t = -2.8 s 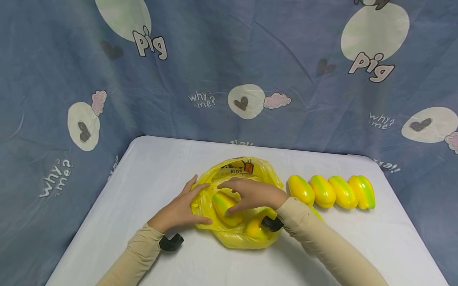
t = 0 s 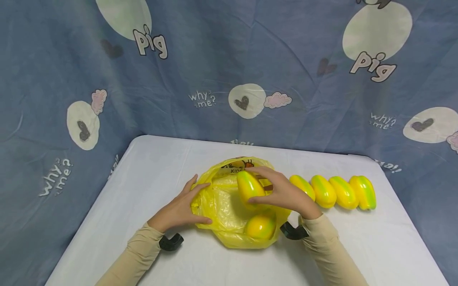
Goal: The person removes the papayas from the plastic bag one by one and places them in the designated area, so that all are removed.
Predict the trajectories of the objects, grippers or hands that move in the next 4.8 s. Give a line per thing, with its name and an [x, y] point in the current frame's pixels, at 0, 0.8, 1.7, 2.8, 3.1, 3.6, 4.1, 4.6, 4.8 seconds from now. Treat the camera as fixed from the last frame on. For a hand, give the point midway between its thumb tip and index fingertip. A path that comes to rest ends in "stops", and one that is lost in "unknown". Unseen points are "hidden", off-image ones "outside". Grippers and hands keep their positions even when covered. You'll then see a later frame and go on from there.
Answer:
yellow-green papaya: [251, 190] [274, 192] [308, 192] [338, 208] [339, 213] [342, 223] [339, 228] stops
right hand: [239, 184] [265, 187] [300, 187] [329, 201] [329, 206] [332, 217] [326, 219] stops

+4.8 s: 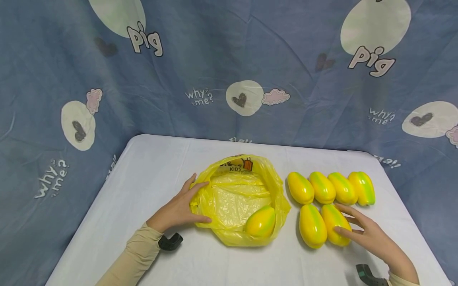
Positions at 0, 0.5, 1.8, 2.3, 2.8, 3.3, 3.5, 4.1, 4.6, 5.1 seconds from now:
yellow-green papaya: [260, 222] [260, 222] [260, 222] [260, 222] [252, 220] [251, 215] [251, 214] [252, 214] [255, 206] [260, 198]
right hand: [326, 214] [330, 209] [271, 198] [253, 214] [248, 215] [240, 204] [239, 207] [242, 210] [244, 203] [251, 196]

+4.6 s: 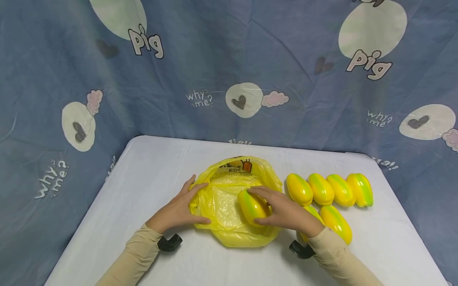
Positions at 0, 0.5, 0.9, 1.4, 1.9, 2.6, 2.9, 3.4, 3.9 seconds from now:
yellow-green papaya: [254, 207] [259, 199] [268, 195] [291, 191] [312, 194] [341, 197] [350, 201] [362, 211] [361, 222]
right hand: [244, 204] [251, 197] [262, 193] [285, 190] [307, 192] [336, 196] [345, 198] [355, 206] [353, 216]

